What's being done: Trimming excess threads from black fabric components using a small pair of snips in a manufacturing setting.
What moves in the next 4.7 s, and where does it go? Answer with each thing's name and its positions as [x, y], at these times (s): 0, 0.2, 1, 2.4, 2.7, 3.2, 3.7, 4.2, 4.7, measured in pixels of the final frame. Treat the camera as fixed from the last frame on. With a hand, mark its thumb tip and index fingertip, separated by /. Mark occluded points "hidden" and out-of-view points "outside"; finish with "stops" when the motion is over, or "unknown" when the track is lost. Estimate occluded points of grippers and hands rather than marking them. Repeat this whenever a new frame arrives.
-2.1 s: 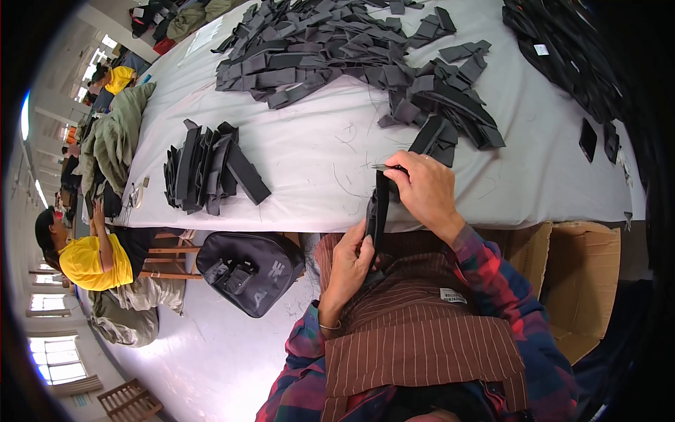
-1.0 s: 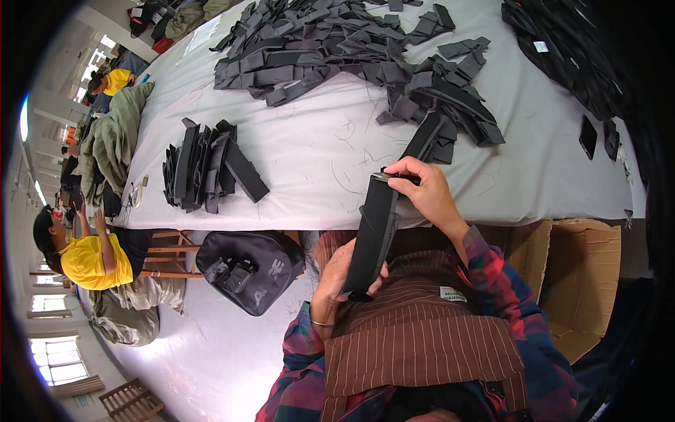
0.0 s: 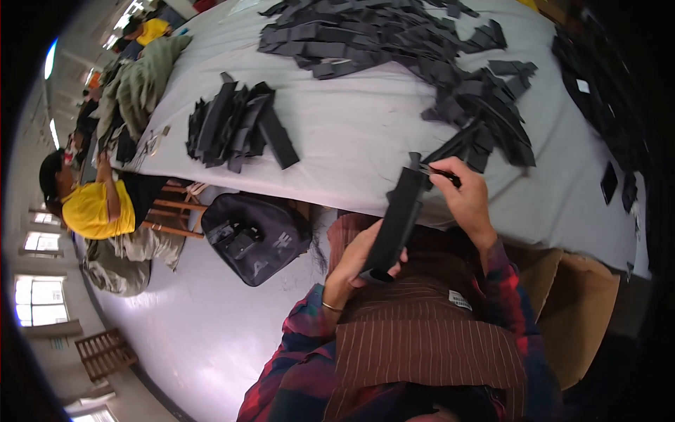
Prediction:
black fabric strap: [395, 224] [396, 221] [410, 220] [394, 200] [396, 201] [402, 214] [417, 216] [401, 213] [403, 217]
thread snips with green cord: [438, 172] [435, 180] [441, 178] [418, 227] [421, 221] [427, 228] [469, 185] [432, 219] [429, 231]
left hand: [383, 224]/[402, 226] [381, 221]/[402, 225] [399, 221]/[416, 232] [402, 250]/[400, 195] [401, 245]/[401, 195] [410, 232]/[410, 207] [400, 242]/[406, 233] [392, 225]/[394, 220] [393, 227]/[395, 220]
right hand: [435, 177]/[435, 168] [431, 182]/[434, 174] [435, 179]/[436, 172] [417, 233]/[404, 208] [420, 231]/[408, 206] [417, 226]/[411, 206] [444, 186]/[445, 199] [426, 225]/[430, 205] [430, 236]/[425, 222]

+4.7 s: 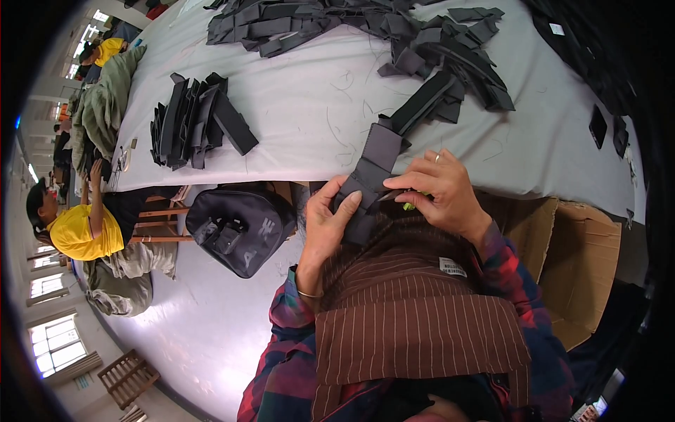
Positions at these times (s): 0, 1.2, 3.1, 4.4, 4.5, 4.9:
black fabric strap: [368, 181] [363, 178] [374, 167] [360, 154] stops
thread snips with green cord: [399, 192] [395, 183] [382, 177] [390, 180] [389, 180] [395, 172]
right hand: [401, 197]/[392, 182] [400, 188]/[397, 174] [372, 182]/[373, 178] [387, 185]/[391, 172] [386, 186]/[390, 174] [392, 177]/[396, 166]

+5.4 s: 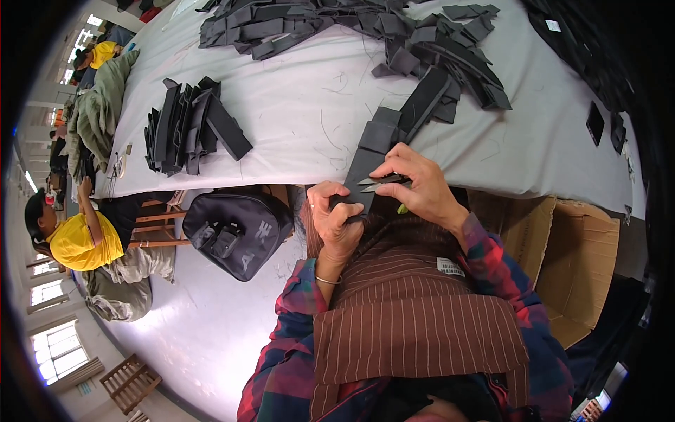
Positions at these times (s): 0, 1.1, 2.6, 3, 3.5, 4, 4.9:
thread snips with green cord: [383, 183] [369, 185] [380, 183] [379, 185] [390, 186] [393, 184] [388, 189]
left hand: [361, 205]/[356, 204] [365, 203]/[361, 205] [362, 212]/[362, 208] [362, 214]/[364, 209] [361, 197]/[345, 204] [356, 198]/[342, 204] [357, 201]/[342, 211]
right hand: [380, 191]/[380, 178] [375, 190]/[376, 179] [375, 184]/[380, 179] [373, 186]/[375, 179] [392, 192]/[390, 179] [396, 189]/[391, 177] [388, 194]/[384, 184]

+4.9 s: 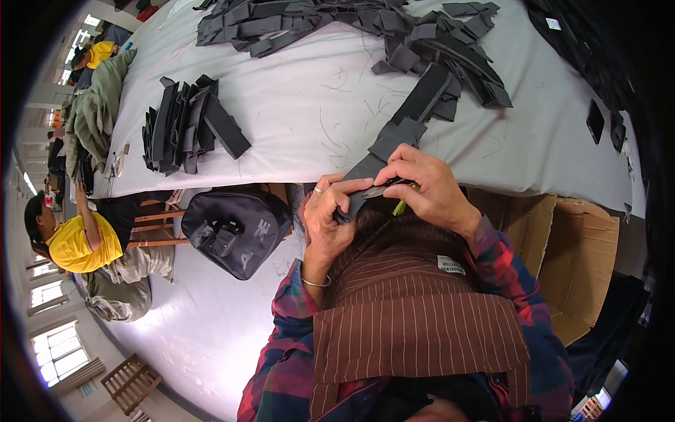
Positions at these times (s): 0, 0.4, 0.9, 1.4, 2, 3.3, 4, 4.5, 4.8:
black fabric strap: [374, 165] [281, 163] [331, 160] [344, 158] [336, 160] [369, 223] [372, 228] stops
thread snips with green cord: [388, 187] [392, 168] [388, 188] [397, 180] [401, 186] [394, 161] [379, 166] stops
left hand: [357, 198]/[341, 209] [310, 183]/[322, 176] [363, 197]/[356, 168] [361, 179]/[367, 167] [358, 178]/[360, 161] [354, 171]/[378, 167] stops
right hand: [388, 192]/[384, 182] [389, 181]/[386, 165] [377, 199]/[371, 171] [380, 185]/[385, 178] [397, 193]/[398, 175] [402, 168]/[394, 151] [399, 168]/[386, 158] [394, 167]/[389, 158] [394, 173]/[378, 158]

